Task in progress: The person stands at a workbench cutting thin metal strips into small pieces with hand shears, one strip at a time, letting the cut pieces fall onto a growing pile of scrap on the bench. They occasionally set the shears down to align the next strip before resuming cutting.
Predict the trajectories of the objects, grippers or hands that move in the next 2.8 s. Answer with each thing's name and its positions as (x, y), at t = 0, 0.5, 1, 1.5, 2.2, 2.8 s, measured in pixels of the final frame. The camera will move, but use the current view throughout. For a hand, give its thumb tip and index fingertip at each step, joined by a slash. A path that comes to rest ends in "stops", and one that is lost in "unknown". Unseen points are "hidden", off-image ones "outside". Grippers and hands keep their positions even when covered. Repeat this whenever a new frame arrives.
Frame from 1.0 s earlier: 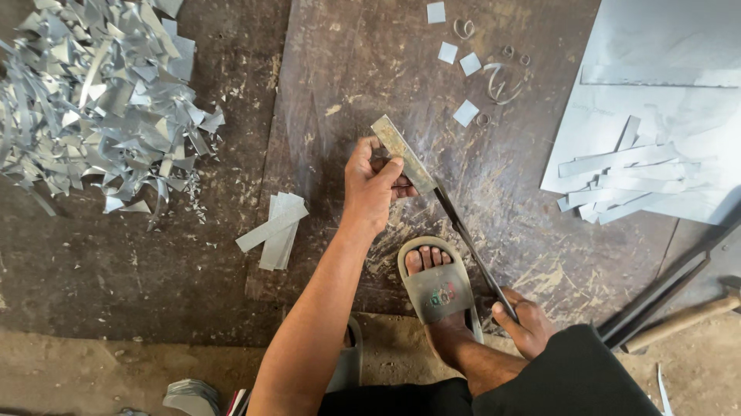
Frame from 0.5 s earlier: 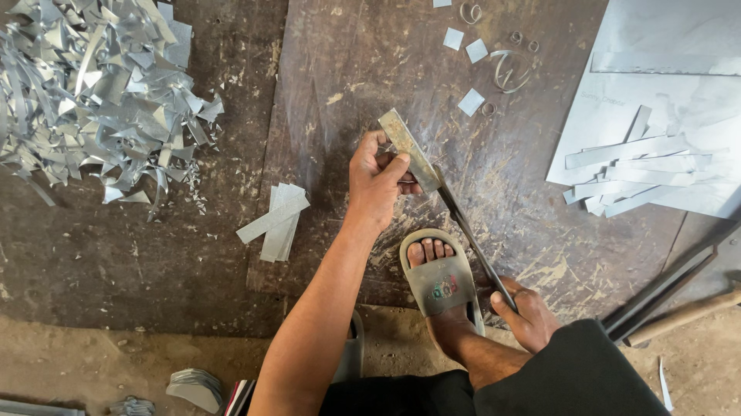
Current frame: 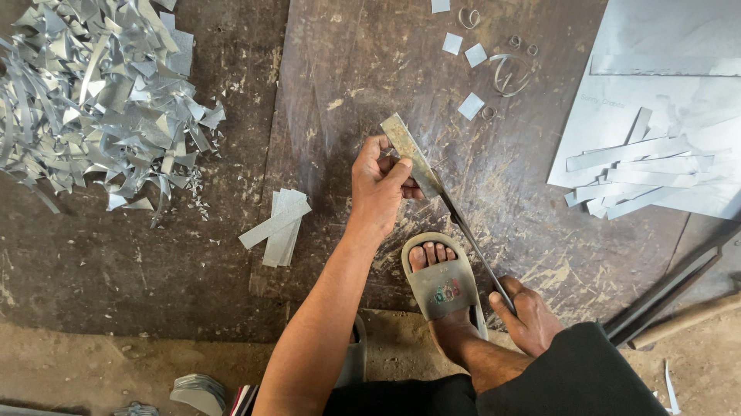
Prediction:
tarnished rectangular metal strip: (412, 155) (421, 165) (427, 167) (441, 178) (454, 150) (253, 225)
dark metal hand shears: (472, 243) (472, 239) (473, 236) (474, 232) (487, 201) (464, 218)
left hand: (407, 158)/(401, 141) (415, 167)/(408, 154) (423, 170)/(415, 160) (435, 178)/(428, 165) (451, 151)/(449, 137) (257, 222)/(245, 229)
right hand: (494, 296)/(497, 298) (492, 293)/(492, 291) (491, 285)/(493, 286) (486, 284)/(482, 280) (495, 251)/(507, 259) (490, 261)/(502, 245)

